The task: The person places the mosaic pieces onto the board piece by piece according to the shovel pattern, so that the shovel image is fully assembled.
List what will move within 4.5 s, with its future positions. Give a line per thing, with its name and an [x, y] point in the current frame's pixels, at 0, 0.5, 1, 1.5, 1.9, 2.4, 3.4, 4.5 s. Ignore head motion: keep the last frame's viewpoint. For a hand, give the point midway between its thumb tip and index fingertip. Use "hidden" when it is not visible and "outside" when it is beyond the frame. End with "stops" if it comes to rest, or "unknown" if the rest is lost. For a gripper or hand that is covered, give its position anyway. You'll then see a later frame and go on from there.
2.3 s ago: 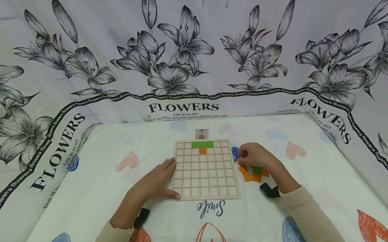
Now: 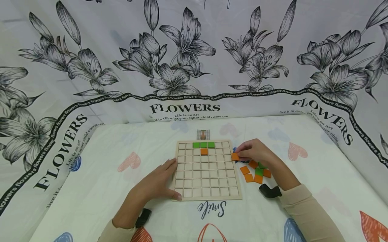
orange square tile: [235, 157] [228, 156] [221, 155] [215, 156] [210, 156] [206, 157] stops
right hand: [233, 154] [226, 153] [219, 153] [212, 153] [207, 153] [203, 154] [201, 155] [236, 154]

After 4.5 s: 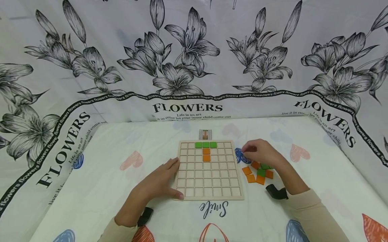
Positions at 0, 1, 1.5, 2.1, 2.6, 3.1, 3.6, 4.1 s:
orange square tile: [256, 165] [255, 161] [250, 160] [247, 160] [241, 161] [235, 162] [227, 163] [220, 164]
right hand: [239, 155] [251, 160] [247, 158] [244, 158] [239, 159] [233, 161] [224, 161] [217, 161]

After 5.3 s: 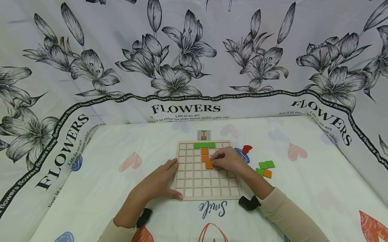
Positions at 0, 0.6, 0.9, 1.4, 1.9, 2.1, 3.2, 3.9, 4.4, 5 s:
orange square tile: [245, 170] [245, 170] [245, 170] [245, 170] [245, 170] [245, 170] [242, 167] [230, 169] [218, 170] [208, 173]
right hand: [206, 163] [203, 165] [203, 167] [208, 170] [240, 163] [248, 168] [239, 165] [227, 166] [215, 168] [205, 170]

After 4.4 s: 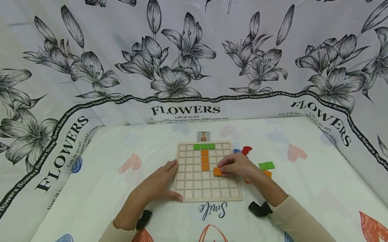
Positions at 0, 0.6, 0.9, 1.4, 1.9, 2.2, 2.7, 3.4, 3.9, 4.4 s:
orange square tile: [218, 171] [208, 174] [205, 174] [202, 174] [200, 174] stops
right hand: [215, 169] [205, 172] [201, 173] [200, 172] [199, 172] [198, 174] [205, 169] [240, 179] [243, 181] [238, 173]

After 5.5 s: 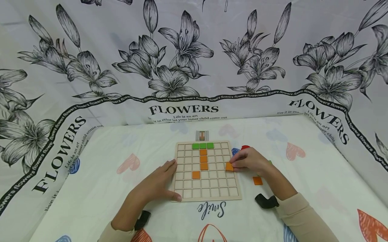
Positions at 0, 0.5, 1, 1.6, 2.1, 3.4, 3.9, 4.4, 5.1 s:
orange square tile: [230, 167] [224, 168] [220, 171] [214, 172] [207, 173] [204, 175] stops
orange square tile: [257, 180] [257, 180] [257, 180] [257, 180] [257, 180] [257, 180] [257, 180] [257, 180] [248, 176]
right hand: [228, 165] [222, 167] [217, 168] [211, 169] [204, 170] [204, 175] [226, 171] [253, 182] [244, 177]

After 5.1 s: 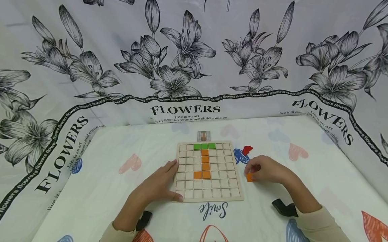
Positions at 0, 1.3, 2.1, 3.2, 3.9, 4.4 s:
orange square tile: [250, 177] [233, 171] [225, 172] [216, 174] stops
right hand: [246, 177] [229, 169] [220, 170] [211, 172] [210, 173] [210, 175]

